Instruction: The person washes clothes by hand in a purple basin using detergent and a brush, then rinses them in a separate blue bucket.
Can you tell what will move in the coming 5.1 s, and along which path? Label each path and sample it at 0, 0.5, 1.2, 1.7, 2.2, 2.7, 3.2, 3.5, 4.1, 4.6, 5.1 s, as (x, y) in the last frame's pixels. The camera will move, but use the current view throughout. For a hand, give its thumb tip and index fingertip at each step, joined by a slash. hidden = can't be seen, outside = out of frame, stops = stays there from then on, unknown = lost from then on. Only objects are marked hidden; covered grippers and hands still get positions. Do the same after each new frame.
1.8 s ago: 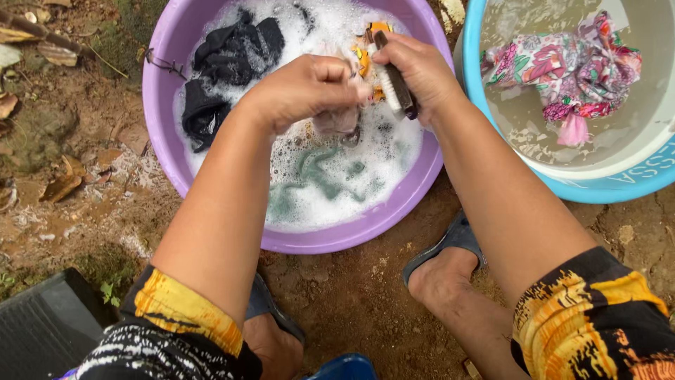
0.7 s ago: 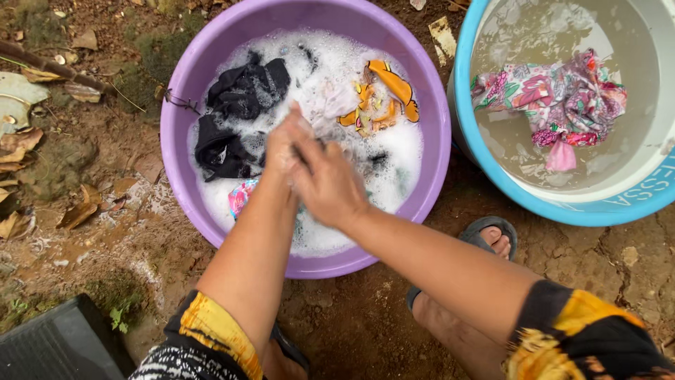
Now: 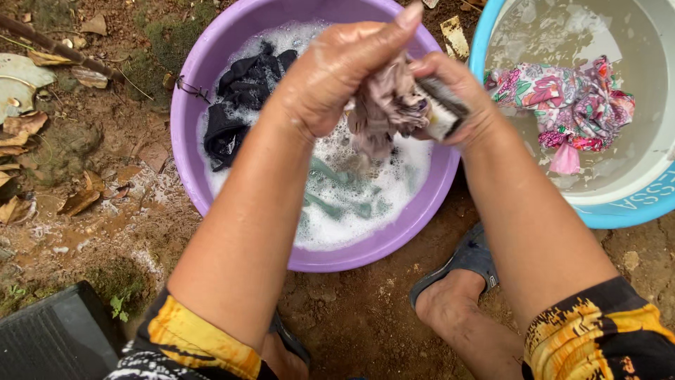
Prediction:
brown scrub brush with white bristles: (438, 106) (332, 114) (362, 131) (338, 129) (307, 125) (419, 117) (360, 144) (380, 110) (395, 111) (368, 148) (404, 113)
pale pink printed garment: (385, 106) (309, 137) (313, 147) (324, 148) (334, 131) (345, 109) (334, 150) (343, 129) (345, 120) (344, 143) (354, 109)
left hand: (401, 18)/(387, 64) (315, 156)/(305, 144) (316, 148)/(324, 138) (310, 122)/(323, 130) (311, 110)/(328, 113) (318, 89)/(313, 97) (324, 175)/(324, 166) (349, 152)/(343, 123) (334, 124)/(329, 117) (334, 160)/(326, 152) (355, 77)/(339, 56)
right hand: (411, 62)/(387, 73) (319, 133)/(321, 103) (341, 136)/(340, 120) (320, 95)/(326, 87) (308, 117)/(320, 96) (381, 104)/(378, 84) (367, 164)/(352, 139) (372, 133)/(336, 85) (391, 136)/(386, 109) (372, 168)/(365, 147) (386, 127)/(370, 86)

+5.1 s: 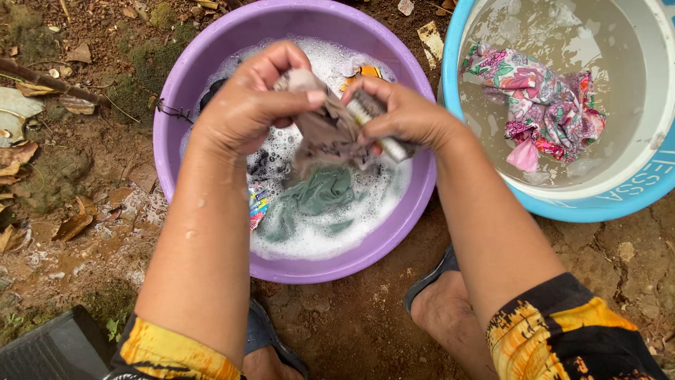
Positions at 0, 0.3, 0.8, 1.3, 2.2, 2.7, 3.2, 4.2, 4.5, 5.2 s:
brown scrub brush with white bristles: (378, 127) (407, 125) (346, 154) (359, 127) (361, 146) (324, 162) (364, 125) (343, 131) (335, 115) (381, 143)
pale pink printed garment: (327, 127) (323, 129) (326, 159) (331, 147) (324, 172) (321, 186) (323, 162) (330, 163) (323, 148) (328, 138)
left hand: (322, 97)/(304, 79) (310, 118)/(287, 128) (318, 181)/(311, 149) (342, 152)/(328, 107) (327, 118)/(348, 122) (309, 170)/(298, 154) (299, 106)/(312, 115) (319, 109)/(333, 116) (324, 143)/(302, 133) (346, 125)/(350, 105)
right hand: (361, 141)/(343, 103) (386, 140)/(358, 109) (350, 176)/(341, 146) (342, 141)/(328, 104) (358, 148)/(304, 118) (328, 178)/(331, 150) (352, 95)/(341, 101) (336, 104)/(340, 93) (334, 135)/(332, 92) (360, 140)/(341, 111)

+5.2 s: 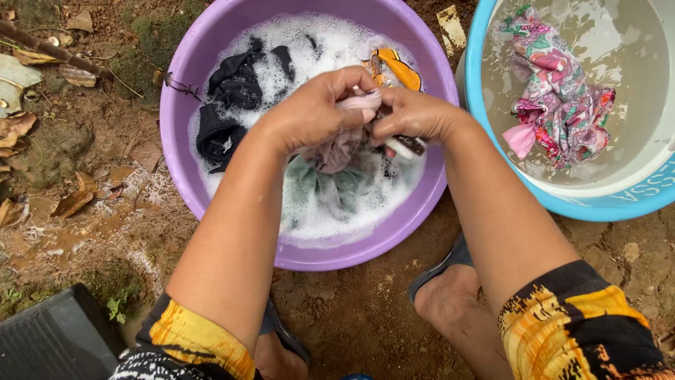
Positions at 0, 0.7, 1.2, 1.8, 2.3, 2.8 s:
brown scrub brush with white bristles: (399, 139) (352, 114) (389, 155) (399, 135) (403, 107) (343, 139)
pale pink printed garment: (344, 132) (329, 131) (333, 166) (332, 162) (340, 150) (335, 177)
left hand: (366, 120)/(371, 98) (330, 185)/(319, 152) (339, 154)/(324, 148) (314, 100)/(325, 125) (336, 93)/(355, 121) (329, 92)/(352, 103)
right hand: (377, 136)/(357, 103) (355, 135)/(353, 94) (373, 168)/(361, 142) (393, 142)/(359, 108) (388, 97)/(367, 66) (333, 95)/(333, 94)

